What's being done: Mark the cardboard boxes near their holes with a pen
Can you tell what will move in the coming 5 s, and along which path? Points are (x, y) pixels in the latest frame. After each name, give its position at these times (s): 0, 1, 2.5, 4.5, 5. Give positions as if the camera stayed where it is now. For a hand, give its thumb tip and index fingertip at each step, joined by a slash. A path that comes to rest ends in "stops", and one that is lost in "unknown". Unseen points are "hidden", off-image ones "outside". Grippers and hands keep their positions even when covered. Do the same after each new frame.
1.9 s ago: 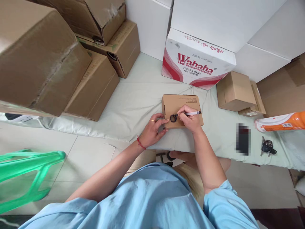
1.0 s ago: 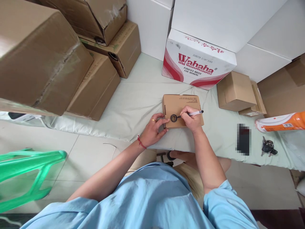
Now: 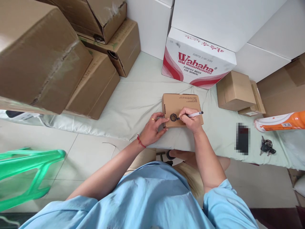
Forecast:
small flat cardboard box with printed text: (183, 110) (182, 110) (182, 111) (176, 114) (176, 114)
pen with black grip: (191, 115) (190, 115) (211, 117) (200, 130) (200, 130)
black smartphone: (243, 139) (243, 139) (243, 139) (242, 137) (231, 148)
left hand: (166, 128)/(169, 120) (166, 128)/(169, 119) (166, 128)/(169, 120) (152, 133)/(156, 132) (153, 133)/(156, 134)
right hand: (180, 116)/(181, 120) (181, 115)/(182, 119) (206, 109)/(204, 108) (234, 139)/(246, 143) (225, 152)/(233, 149)

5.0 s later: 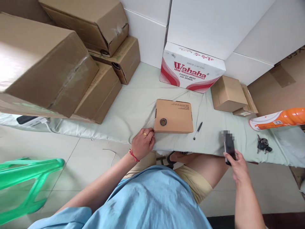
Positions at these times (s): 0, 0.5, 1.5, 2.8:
black smartphone: (230, 148) (180, 141) (160, 141) (225, 135)
left hand: (153, 135)/(156, 136) (160, 147)/(164, 149) (150, 138)/(166, 143) (139, 125)/(144, 127)
right hand: (224, 151)/(231, 148) (172, 154)/(185, 136) (162, 154)/(168, 136) (231, 139)/(235, 139)

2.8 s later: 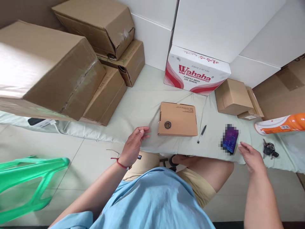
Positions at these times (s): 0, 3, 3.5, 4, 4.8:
plain taped cardboard box: (50, 71) hidden hidden (146, 145) (170, 115)
right hand: (235, 143)/(239, 143) (187, 144)/(182, 146) (184, 145)/(180, 149) (189, 147)/(177, 135) unknown

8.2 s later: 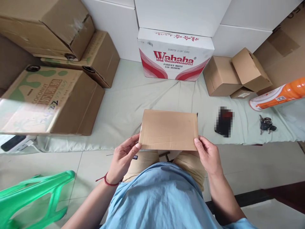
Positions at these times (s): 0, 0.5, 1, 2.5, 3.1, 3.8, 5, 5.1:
pen with black grip: (195, 119) (195, 119) (195, 119) (195, 119) (196, 118) (236, 137) (215, 137) (214, 137)
plain taped cardboard box: (169, 130) (176, 132) (164, 129) (162, 124) (164, 126) stops
left hand: (141, 143)/(144, 136) (159, 162)/(159, 144) (135, 140)/(137, 141) unknown
right hand: (194, 138)/(190, 141) (205, 136)/(202, 142) (192, 154)/(194, 135) (191, 140)/(190, 131) (199, 125)/(195, 121) (225, 132)/(229, 135) (198, 134)/(197, 136) (198, 133)/(197, 136)

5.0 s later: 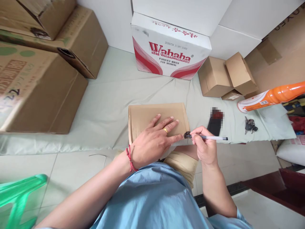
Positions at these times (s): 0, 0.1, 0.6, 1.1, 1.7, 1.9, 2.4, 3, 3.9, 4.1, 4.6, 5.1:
pen with black grip: (209, 137) (209, 137) (211, 136) (214, 138) (213, 138) (215, 138) (215, 141) (211, 145) (214, 144) (221, 144) (191, 127) (191, 127)
plain taped cardboard box: (159, 123) (159, 124) (159, 124) (159, 124) (159, 124) (159, 124) (159, 124) (159, 124) (159, 123) (159, 124) (159, 126) (160, 93)
left hand: (171, 141)/(183, 137) (171, 142)/(183, 137) (172, 141)/(183, 137) (172, 141)/(182, 137) (172, 141)/(182, 138) (172, 141)/(182, 137) (171, 141)/(181, 137) (169, 142)/(180, 136) (170, 141)/(180, 136) (170, 141)/(179, 136) (136, 125)/(133, 112) (146, 101)/(129, 75)
right hand: (192, 134)/(191, 137) (192, 134)/(191, 136) (195, 131)/(195, 134) (199, 133)/(197, 135) (199, 132)/(198, 134) (200, 133)/(199, 135) (200, 135)/(198, 137) (195, 137)/(193, 140) (201, 137)/(199, 139) (207, 134)/(206, 132) (200, 127)/(199, 120) (193, 106)/(191, 95)

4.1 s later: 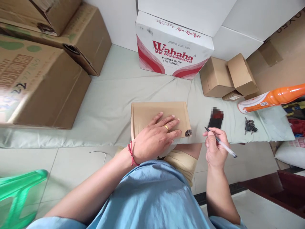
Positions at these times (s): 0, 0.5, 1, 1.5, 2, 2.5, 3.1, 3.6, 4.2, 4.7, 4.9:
pen with black grip: (221, 142) (192, 126) stops
black smartphone: (216, 120) (216, 120) (216, 120) (216, 120) (213, 118) (214, 123) (214, 127) (190, 117) (175, 107) (202, 119) (210, 128)
plain taped cardboard box: (161, 122) (160, 123) (163, 90) (166, 71) stops
left hand: (171, 139)/(180, 134) (139, 121)/(135, 109) (149, 98)/(132, 72) (147, 77)/(139, 77) (145, 82)/(145, 87) stops
right hand: (207, 133)/(206, 131) (200, 126)/(199, 120) (194, 104)/(193, 94) (209, 109)/(217, 105) (207, 122)/(221, 123) (207, 126)/(219, 132) (208, 133)/(220, 133) (184, 128)/(200, 120) (174, 121)/(195, 111) (197, 126)/(213, 122) (205, 131)/(217, 130)

